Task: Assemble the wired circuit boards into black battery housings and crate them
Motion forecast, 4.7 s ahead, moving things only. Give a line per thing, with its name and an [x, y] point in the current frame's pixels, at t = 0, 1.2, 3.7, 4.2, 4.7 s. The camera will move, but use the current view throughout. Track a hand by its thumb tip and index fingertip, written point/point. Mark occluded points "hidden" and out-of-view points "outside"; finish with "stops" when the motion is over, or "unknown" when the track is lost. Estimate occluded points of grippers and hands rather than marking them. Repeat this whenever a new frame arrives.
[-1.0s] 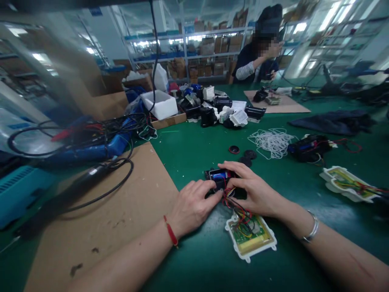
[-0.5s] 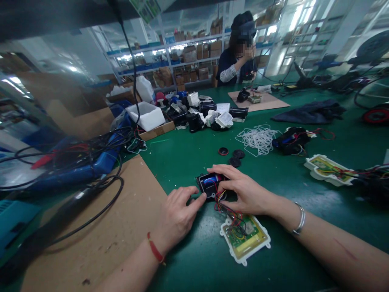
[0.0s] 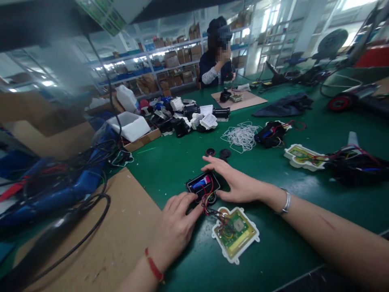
black battery housing: [203, 187] [199, 185] [233, 92] stops
black battery housing: [360, 169] [360, 169] [360, 169] [359, 182] [214, 220]
wired circuit board in white frame: [305, 157] [305, 157] [305, 157] [300, 158] [257, 186]
left hand: [195, 212]/[204, 205] [195, 211]/[215, 200] unknown
right hand: [220, 193]/[203, 173] [221, 191]/[205, 170] [271, 98]/[270, 94] [349, 202]/[327, 167] [219, 248]/[226, 219]

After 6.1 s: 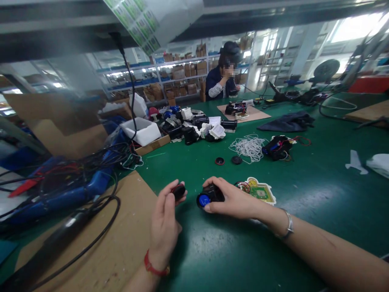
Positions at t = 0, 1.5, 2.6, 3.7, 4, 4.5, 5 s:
black battery housing: [210, 197] [211, 198] [208, 199] [206, 202] [205, 205] [208, 200] [208, 201]
round black cap: [178, 191] [193, 197] [190, 199] [190, 203] stops
left hand: [172, 197]/[177, 185] [193, 206]/[196, 194] [194, 206]/[192, 191] [194, 206]/[192, 193] [194, 204]/[191, 196] [187, 203]/[190, 192] [194, 210]/[194, 193]

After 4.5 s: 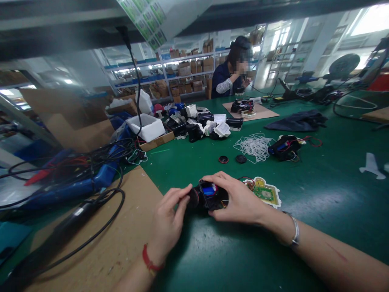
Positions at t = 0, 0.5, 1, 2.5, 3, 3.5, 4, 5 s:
left hand: [189, 199]/[192, 188] [196, 206]/[196, 190] [193, 195]/[193, 190] [192, 206]/[200, 199] [196, 206]/[195, 193] [194, 205]/[192, 187] [193, 203]/[194, 190] [192, 207]/[201, 197]

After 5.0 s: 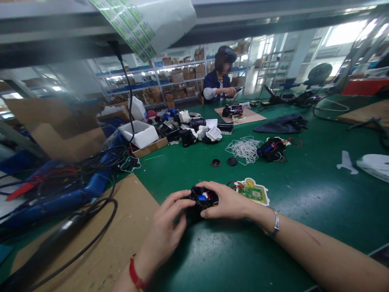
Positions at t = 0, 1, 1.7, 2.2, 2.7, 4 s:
left hand: [184, 212]/[193, 200] [188, 204]/[184, 197] [188, 208]/[185, 198] [185, 211]/[187, 198] [187, 210]/[185, 194] [185, 212]/[180, 195]

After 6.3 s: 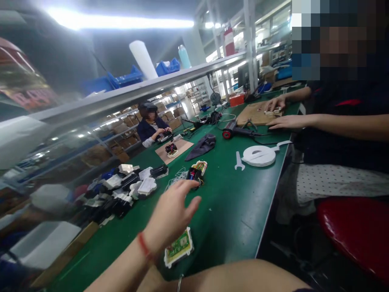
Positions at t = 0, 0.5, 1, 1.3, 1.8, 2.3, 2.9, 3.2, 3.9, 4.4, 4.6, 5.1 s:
flat silver wrench: [239, 161] [205, 167] [152, 175] outside outside outside outside outside outside outside outside hidden

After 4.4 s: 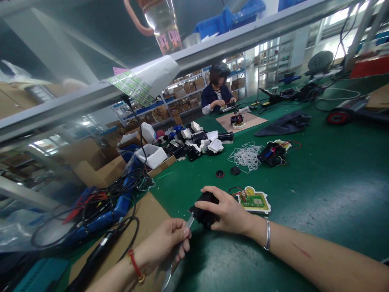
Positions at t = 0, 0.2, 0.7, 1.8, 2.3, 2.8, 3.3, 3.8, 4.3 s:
black battery housing: [206, 210] [207, 209] [211, 204] [209, 210] [208, 214] [208, 215] [207, 220] [208, 222] [208, 224]
round black cap with red ring: [219, 174] [219, 174] [219, 174] [195, 176] [200, 210] [199, 212] [198, 217] stops
flat silver wrench: [180, 247] [185, 230] hidden hidden [172, 212] stops
left hand: [197, 230]/[189, 240] [194, 226]/[187, 235] [202, 203]/[201, 190] [200, 176]/[202, 169] [194, 220]/[195, 211] [198, 221]/[197, 219] [197, 221]/[198, 211] [196, 227]/[205, 218] [197, 232]/[205, 222]
right hand: [212, 222]/[196, 206] [213, 225]/[197, 204] [221, 214]/[198, 191] [212, 215]/[207, 204] [212, 217]/[202, 204] [210, 218]/[201, 207] [211, 221]/[201, 212] stops

